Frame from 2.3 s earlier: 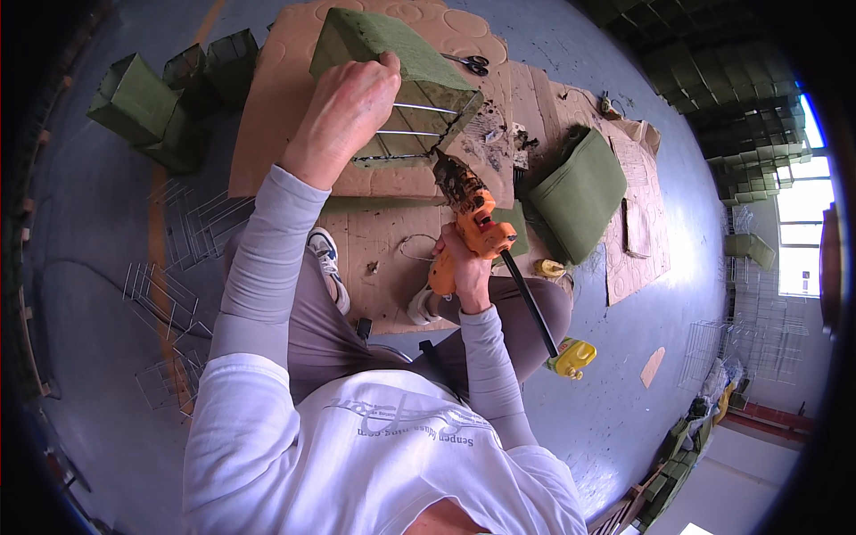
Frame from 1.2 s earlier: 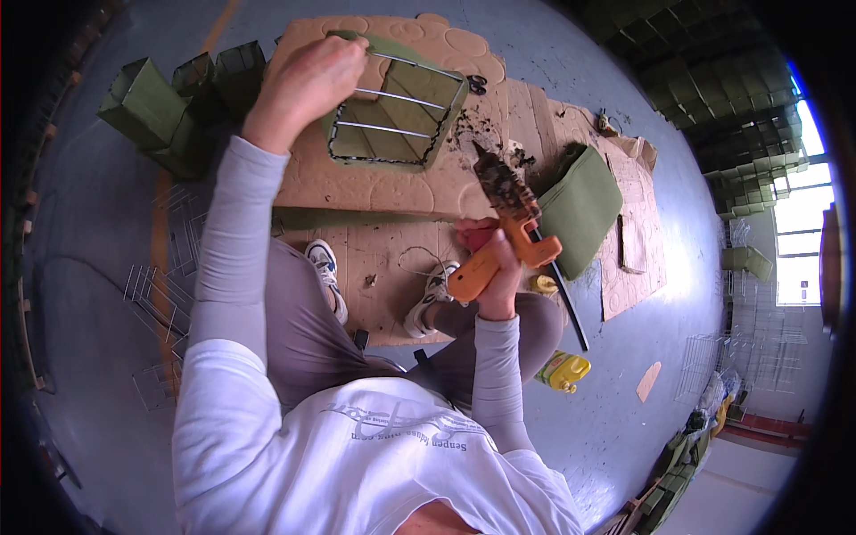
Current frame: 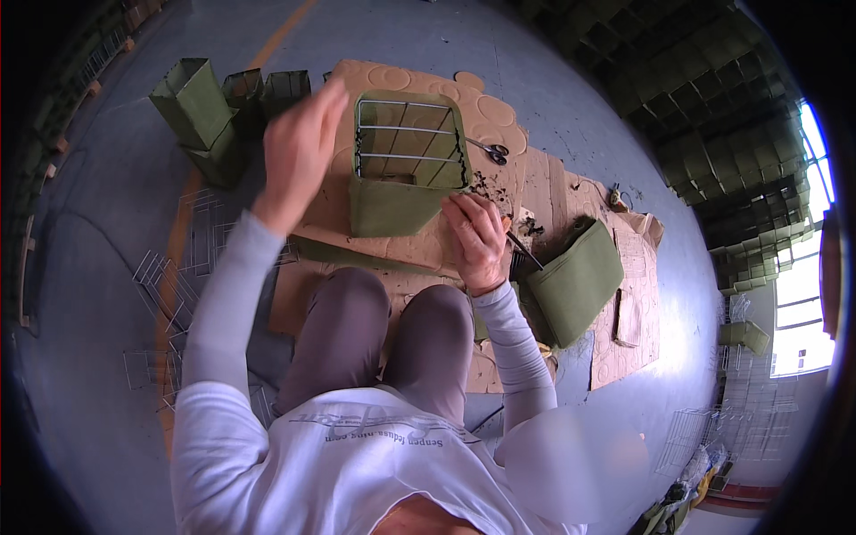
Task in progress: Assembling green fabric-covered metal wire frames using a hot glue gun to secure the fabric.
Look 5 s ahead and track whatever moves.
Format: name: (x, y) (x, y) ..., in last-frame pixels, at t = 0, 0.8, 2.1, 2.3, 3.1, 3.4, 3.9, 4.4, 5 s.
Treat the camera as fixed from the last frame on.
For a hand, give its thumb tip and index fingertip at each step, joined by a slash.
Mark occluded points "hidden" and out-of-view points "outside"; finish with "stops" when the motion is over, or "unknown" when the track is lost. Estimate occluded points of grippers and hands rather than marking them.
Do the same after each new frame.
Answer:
green fabric-covered wire frame: (407, 160) (405, 152) (419, 165) (382, 159) (369, 155) (396, 159) (381, 140) (381, 163) (381, 161)
left hand: (353, 120)/(345, 116) (395, 198)/(397, 189) (412, 202)/(432, 168) (398, 181)/(398, 169) (329, 173)/(336, 162) (350, 227)/(361, 216) (367, 215)/(378, 199) (407, 208)/(397, 203) (417, 205)/(409, 195)
right hand: (450, 219)/(447, 201) (431, 209)/(423, 188) (451, 208)/(427, 188) (428, 179)/(413, 167) (461, 235)/(452, 216) (422, 242)/(420, 221) (403, 221)/(392, 201) (423, 197)/(421, 189) (439, 196)/(432, 173)

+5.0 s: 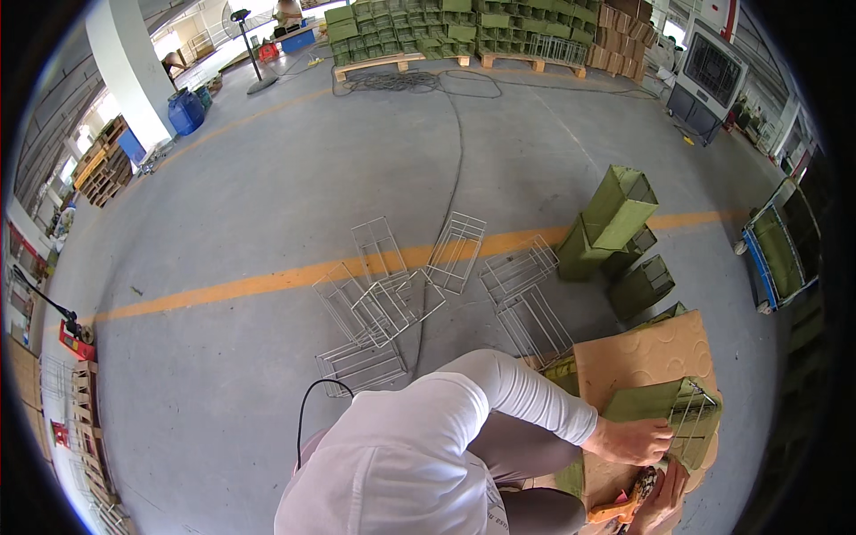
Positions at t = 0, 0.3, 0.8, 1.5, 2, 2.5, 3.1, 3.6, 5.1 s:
green fabric-covered wire frame: (665, 420) (660, 412) (674, 409) (679, 417) (680, 419) (681, 419) (677, 416) (678, 419) (685, 414)
left hand: (642, 460)/(648, 451) (644, 444)/(648, 437) (641, 420)/(646, 423) (648, 437)/(655, 436) (645, 441)/(663, 439) (653, 438)/(670, 434) (639, 429)/(649, 424) (641, 432)/(652, 429) (647, 430)/(665, 430)
right hand: (661, 473)/(672, 458) (668, 459)/(675, 449) (661, 445)/(664, 439) (657, 453)/(665, 444) (659, 468)/(674, 457) (660, 463)/(672, 455) (646, 446)/(658, 437) (649, 452)/(658, 443) (654, 454)/(673, 442)

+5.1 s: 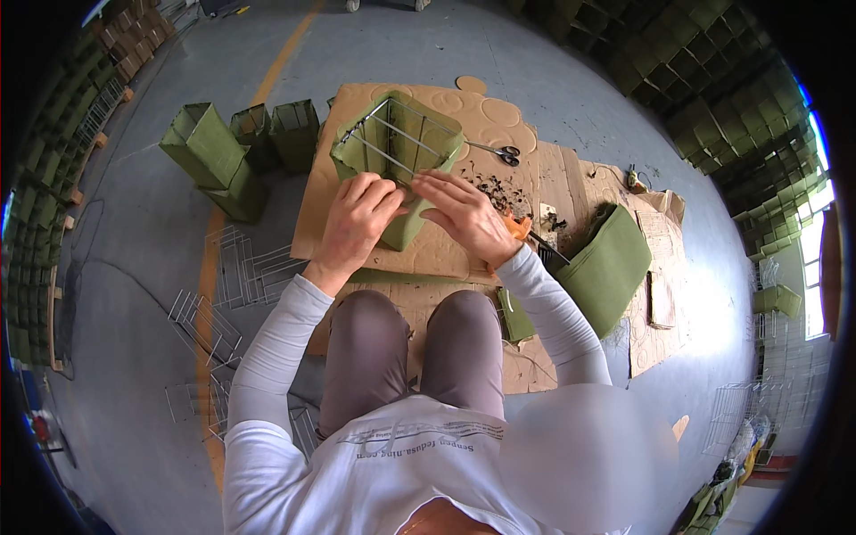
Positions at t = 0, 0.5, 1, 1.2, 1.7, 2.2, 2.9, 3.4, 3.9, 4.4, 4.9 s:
green fabric-covered wire frame: (399, 158) (402, 165) (393, 175) (392, 173) (393, 170) (392, 168) (396, 159) (410, 158) (409, 154) (404, 170) (404, 164)
left hand: (396, 211)/(403, 192) (433, 213)/(437, 205) (370, 233)/(374, 210) (389, 232)/(386, 209) (391, 208)/(388, 203) (394, 214)/(391, 206) (398, 209)/(394, 202) (385, 205)/(387, 190) (415, 184)/(417, 176) (417, 180)/(419, 167) (411, 191)/(413, 183)
right hand: (434, 207)/(427, 182) (448, 166)/(460, 178) (441, 209)/(421, 187) (430, 209)/(409, 191) (411, 199)/(408, 189) (432, 199)/(423, 187) (432, 197)/(422, 181) (466, 198)/(455, 171) (444, 198)/(441, 186) (460, 188)/(455, 172) (442, 200)/(431, 184)

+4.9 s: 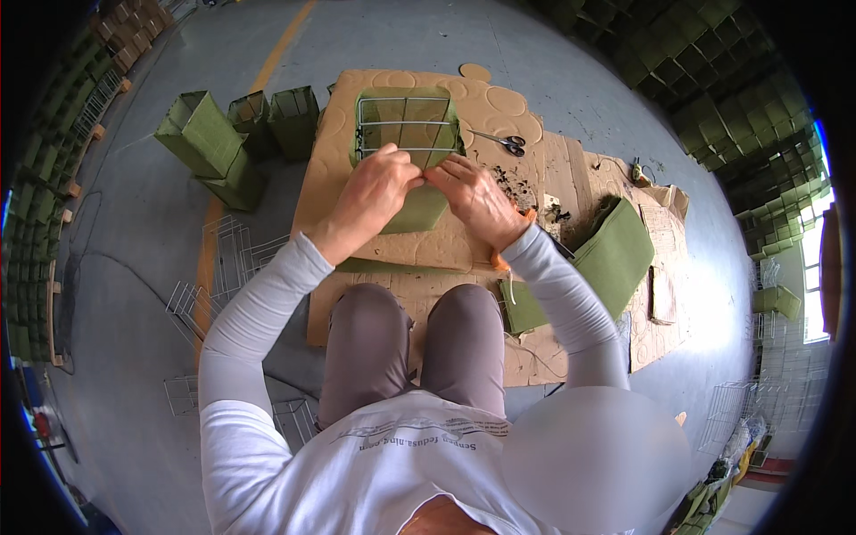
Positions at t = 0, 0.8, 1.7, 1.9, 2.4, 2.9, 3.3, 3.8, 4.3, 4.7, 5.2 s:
green fabric-covered wire frame: (407, 152) (413, 161) (418, 156) (417, 157) (428, 163) (420, 158) (420, 167) (416, 159) stops
left hand: (413, 180)/(415, 173) (396, 217)/(402, 208) (428, 196)/(425, 188) (429, 190)/(426, 185) (426, 172)/(424, 167) (417, 200)/(419, 194) (414, 193)/(419, 181) (405, 193)/(417, 176) (417, 178)/(414, 175) (384, 200)/(391, 185) (407, 180)/(406, 171)
right hand: (446, 190)/(434, 173) (477, 179)/(456, 159) (452, 205)/(454, 189) (448, 209)/(452, 193) (448, 211)/(447, 202) (449, 210)/(448, 200) (458, 207)/(458, 188) (448, 208)/(442, 186) (447, 188)/(441, 182) (433, 203)/(426, 180) (432, 182)/(429, 177)

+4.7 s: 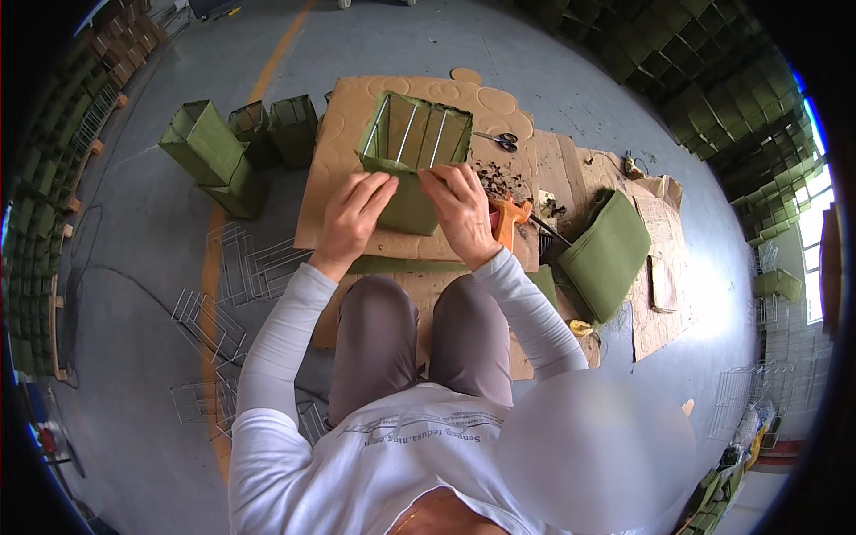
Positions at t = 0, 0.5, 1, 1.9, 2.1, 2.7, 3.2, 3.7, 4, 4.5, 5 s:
green fabric-covered wire frame: (412, 158) (414, 156) (412, 158) (419, 156) (424, 160) (428, 173) (426, 174) (423, 172) (422, 172) (419, 159) (430, 162)
left hand: (386, 194)/(392, 178) (407, 175)/(405, 167) (408, 190)/(416, 174) (424, 184)/(417, 182) (441, 185)/(433, 186) (464, 199)/(462, 192) (461, 203)/(461, 197) (466, 191)/(462, 189) (424, 111)/(422, 91) (402, 150)/(402, 147) (426, 179)/(425, 142)
right hand: (432, 195)/(425, 173) (431, 176)/(427, 171) (454, 195)/(451, 178) (466, 138)/(475, 150) (468, 136)/(479, 144) (479, 123)/(494, 140) (481, 138)/(493, 141) (470, 127)/(488, 139) (470, 146)/(479, 151) (472, 154)/(480, 133) (492, 226)/(508, 231)

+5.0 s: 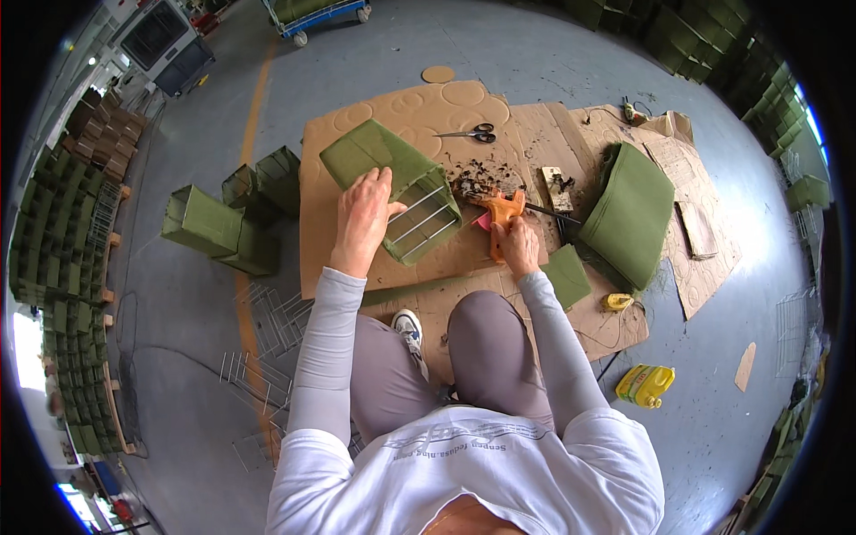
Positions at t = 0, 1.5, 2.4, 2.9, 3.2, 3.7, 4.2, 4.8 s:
green fabric-covered wire frame: (396, 187) (379, 188) (372, 216) (383, 222) stops
orange hot glue gun: (500, 210) (522, 173) (506, 289) (463, 328) (444, 338) (436, 347) (422, 350) (416, 354)
left hand: (399, 205)/(384, 169) (360, 156)/(347, 166) (370, 203)/(360, 192) (362, 214)/(354, 193) (353, 217)/(343, 197) (342, 218)/(335, 198) (338, 217)/(331, 198) (336, 214)/(328, 196)
right hand: (492, 225)/(511, 225) (525, 189)/(527, 178) (501, 331)/(487, 303) (454, 363)/(447, 340) (435, 368)/(434, 344) (427, 374)/(433, 357) (416, 378)/(422, 361) (413, 378)/(419, 361)

